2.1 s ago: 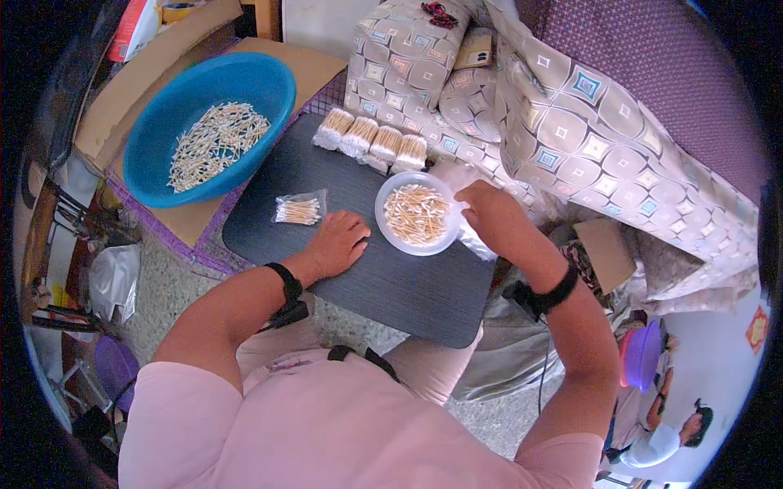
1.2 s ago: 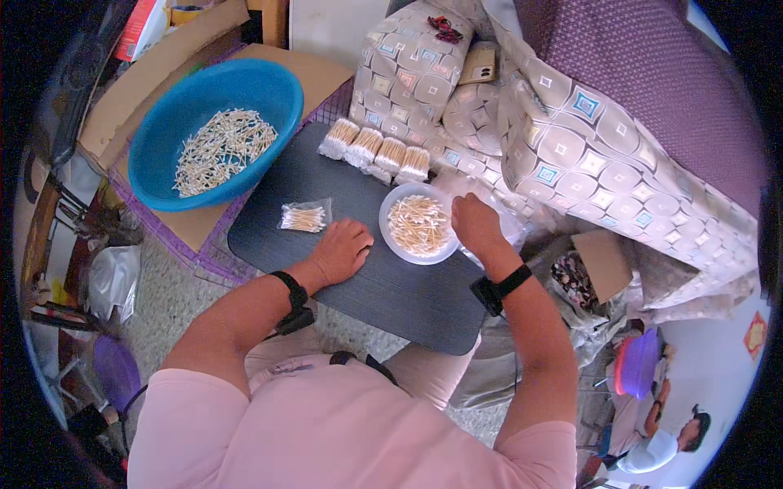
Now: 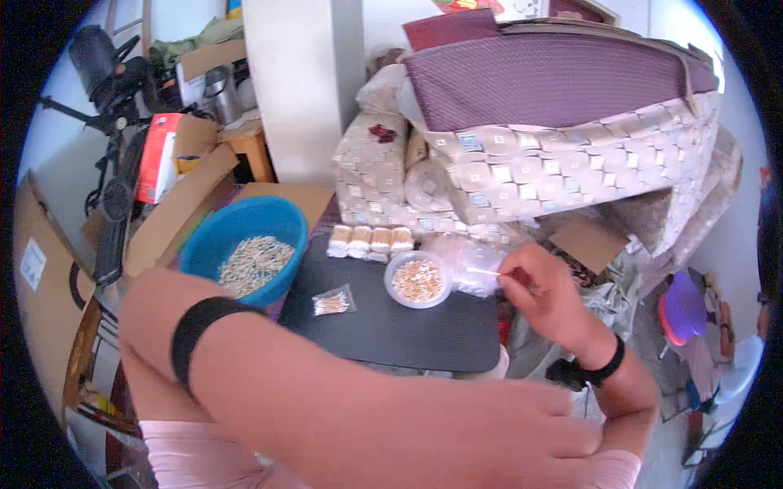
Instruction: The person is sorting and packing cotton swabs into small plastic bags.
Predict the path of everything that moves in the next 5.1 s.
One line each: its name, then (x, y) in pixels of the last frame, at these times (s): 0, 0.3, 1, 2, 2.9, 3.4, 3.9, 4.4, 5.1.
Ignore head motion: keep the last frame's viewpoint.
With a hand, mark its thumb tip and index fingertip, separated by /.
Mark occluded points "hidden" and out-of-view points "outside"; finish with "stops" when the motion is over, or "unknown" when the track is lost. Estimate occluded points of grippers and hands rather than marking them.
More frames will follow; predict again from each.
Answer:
wooden cotton swab: (486, 273) (505, 264) (506, 258) (478, 252) (458, 267) (430, 287) (384, 287) (379, 291) (390, 274)
left hand: outside (484, 443)/(506, 430) (479, 272)/(472, 261) (466, 257)/(466, 248) (444, 280)/(437, 278) (423, 288)/(424, 279) (387, 287)/(397, 291) (390, 290)/(397, 294) (410, 277)/(410, 272)
right hand: (505, 285)/(512, 278) (532, 275)/(539, 269) (518, 267)/(526, 256) (486, 262)/(492, 257) (467, 269)/(470, 260) (433, 298)/(439, 291) (440, 289)/(439, 280) (441, 280)/(441, 277) (443, 274)/(445, 270)

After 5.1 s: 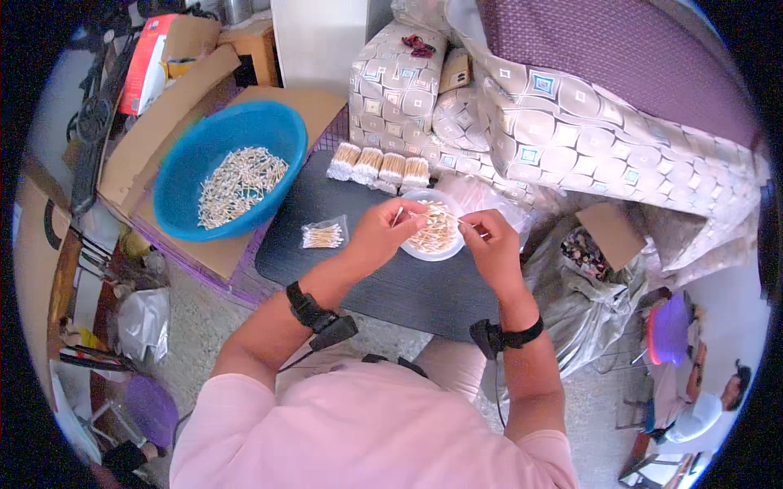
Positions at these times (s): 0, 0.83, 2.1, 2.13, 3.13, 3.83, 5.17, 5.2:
wooden cotton swab: (398, 216) (427, 254) (416, 232) (416, 232) (416, 236) (391, 209) (367, 230) (366, 228)
wooden cotton swab: (466, 225) (466, 247) (463, 240) (463, 241) (447, 243) hidden hidden hidden
left hand: (422, 226)/(422, 218) (452, 270)/(448, 268) (448, 241)/(454, 232) (448, 242)/(454, 232) (446, 243)/(452, 240) (397, 214)/(408, 218) (376, 235)/(381, 232) (376, 231)/(379, 229)
right hand: (462, 229)/(465, 224) (469, 257)/(469, 249) (478, 254)/(483, 247) (477, 254)/(482, 248) (457, 261)/(456, 259) (464, 240)/(464, 233) (440, 218)/(442, 221) (440, 220)/(440, 223)

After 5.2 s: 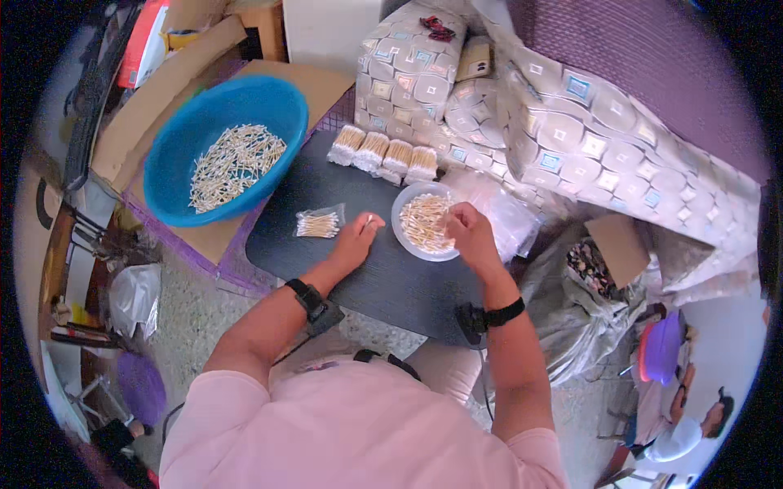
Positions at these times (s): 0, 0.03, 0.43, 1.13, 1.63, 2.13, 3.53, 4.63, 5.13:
wooden cotton swab: (367, 221) (366, 220) (419, 204) (429, 200) (436, 220) (435, 206) (430, 217) (421, 216) (426, 222)
wooden cotton swab: (447, 215) (445, 218) (439, 236) (447, 230) (468, 225) (461, 225) (467, 240) (464, 238) (459, 239)
left hand: (377, 227)/(381, 225) (376, 223)/(380, 221) (438, 207)/(443, 215) (445, 210)/(437, 221) (451, 239)/(446, 240) (458, 224)/(458, 219) (452, 232)/(453, 232) (446, 228)/(452, 226) (443, 231)/(444, 244)
right hand: (446, 217)/(447, 219) (445, 219)/(445, 222) (442, 235)/(437, 237) (450, 235)/(452, 235) (474, 231)/(477, 225) (462, 240)/(460, 237) (473, 249)/(474, 245) (472, 248)/(475, 242) (469, 244)/(473, 240)

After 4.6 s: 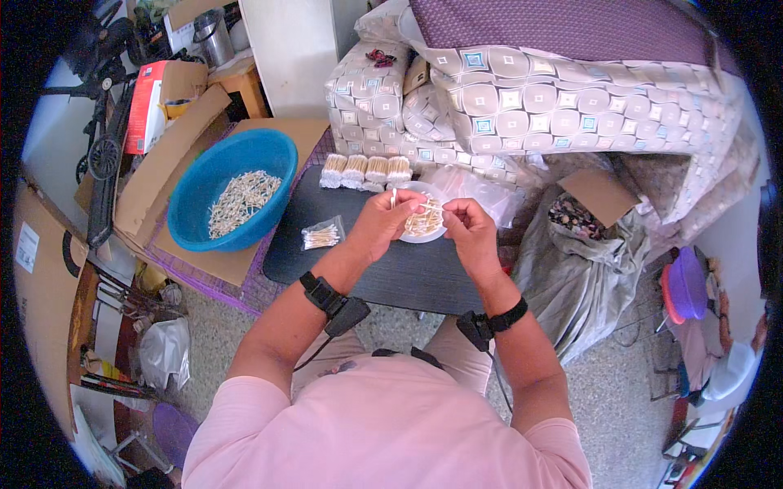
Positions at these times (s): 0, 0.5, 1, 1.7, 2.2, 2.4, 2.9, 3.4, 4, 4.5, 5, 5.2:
wooden cotton swab: (394, 198) (402, 206) (413, 218) (377, 208) (370, 212) (374, 209) (385, 210) (380, 211) (392, 222) (394, 228) (377, 227) (371, 228)
wooden cotton swab: hidden hidden hidden hidden (421, 203) (425, 195) (421, 205) (420, 218) (426, 218) (421, 229) (411, 237) (401, 241)
left hand: (415, 201)/(422, 201) (418, 210)/(423, 221) (421, 219)/(425, 234) (384, 215)/(386, 197) (380, 215)/(385, 210) (391, 208)/(394, 210) (404, 209)/(404, 218) (406, 215)/(403, 213) (415, 227)/(415, 234) (411, 229)/(422, 243) (402, 228)/(403, 231) (396, 229)/(397, 233)
right hand: (444, 215)/(446, 211) (443, 215)/(446, 211) (429, 218)/(426, 213) (422, 218)/(416, 211) (421, 209)/(420, 203) (422, 197)/(423, 198) (421, 206)/(422, 205) (424, 220)/(426, 216) (429, 219)/(430, 213) (426, 218)/(431, 210) (419, 238)/(419, 240) (407, 245)/(403, 250)

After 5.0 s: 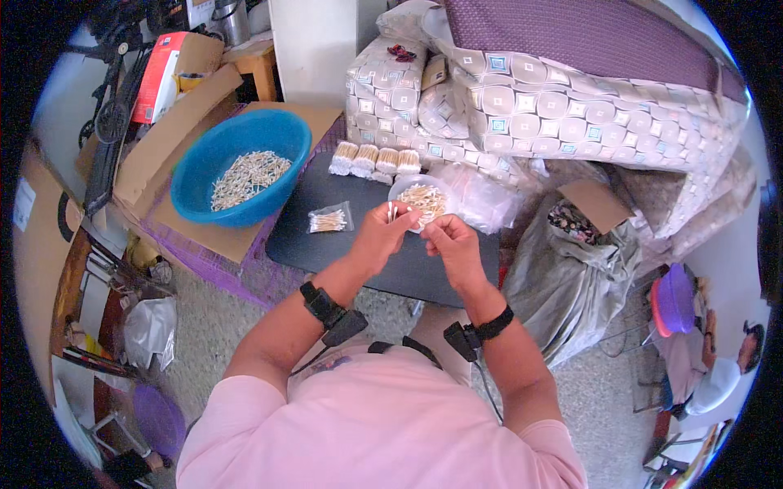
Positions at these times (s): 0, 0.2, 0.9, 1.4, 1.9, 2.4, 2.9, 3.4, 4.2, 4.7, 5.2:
wooden cotton swab: (390, 211) (385, 212) (389, 229) (384, 224) (389, 230) (392, 236) (395, 239) (397, 239) (398, 237) (391, 232) (406, 226)
wooden cotton swab: (422, 224) (413, 227) (435, 223) (414, 242) (403, 250) hidden hidden hidden hidden hidden hidden
wooden cotton swab: hidden hidden hidden hidden hidden hidden hidden (413, 198) (429, 192) (452, 213) (435, 226)
left hand: (415, 214)/(415, 218) (410, 215)/(409, 219) (408, 231)/(411, 241) (399, 222)/(407, 233) (400, 229)/(405, 244) (391, 237)/(390, 236) (394, 241)/(392, 237) (395, 242)/(394, 238) (395, 241)/(392, 239) (394, 233)/(391, 232) (421, 224)/(426, 239)
right hand: (430, 225)/(430, 228) (418, 232)/(413, 236) (432, 219)/(430, 220) (416, 241)/(418, 245) (419, 258)/(424, 259) (430, 221)/(431, 216) (408, 204)/(408, 197) (411, 201)/(414, 197) (427, 194)/(426, 188) (462, 205)/(463, 205) (451, 226)/(452, 224)

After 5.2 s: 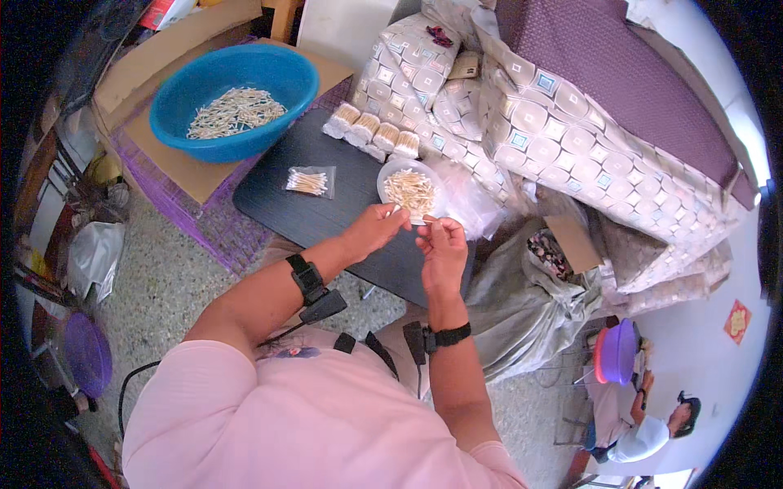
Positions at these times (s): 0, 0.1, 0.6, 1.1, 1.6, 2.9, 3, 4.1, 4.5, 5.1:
wooden cotton swab: (391, 210) (394, 216) (399, 233) (390, 226) (385, 224) (384, 231) (383, 228) (362, 203) (376, 209) (393, 252)
wooden cotton swab: (422, 219) (429, 224) (436, 235) (402, 248) (403, 243) (393, 234) (390, 231) hidden hidden hidden
wooden cotton swab: hidden hidden hidden hidden hidden hidden hidden (426, 233) (404, 232) (426, 252)
left hand: (409, 213)/(407, 229) (412, 219)/(411, 233) (420, 240)/(416, 248) (410, 226)/(417, 239) (402, 230)/(405, 238) (392, 235)/(397, 248) (391, 233)/(395, 244) (378, 206)/(381, 211) (396, 212)/(398, 223) (409, 257)/(404, 273)
right hand: (438, 223)/(439, 221) (437, 227)/(439, 225) (429, 238)/(422, 234) (401, 251)/(398, 256) (405, 252)/(406, 248) (404, 240)/(406, 232) (409, 236)/(411, 228) (431, 229)/(428, 225) (416, 249)/(413, 242) (432, 249)/(432, 246)

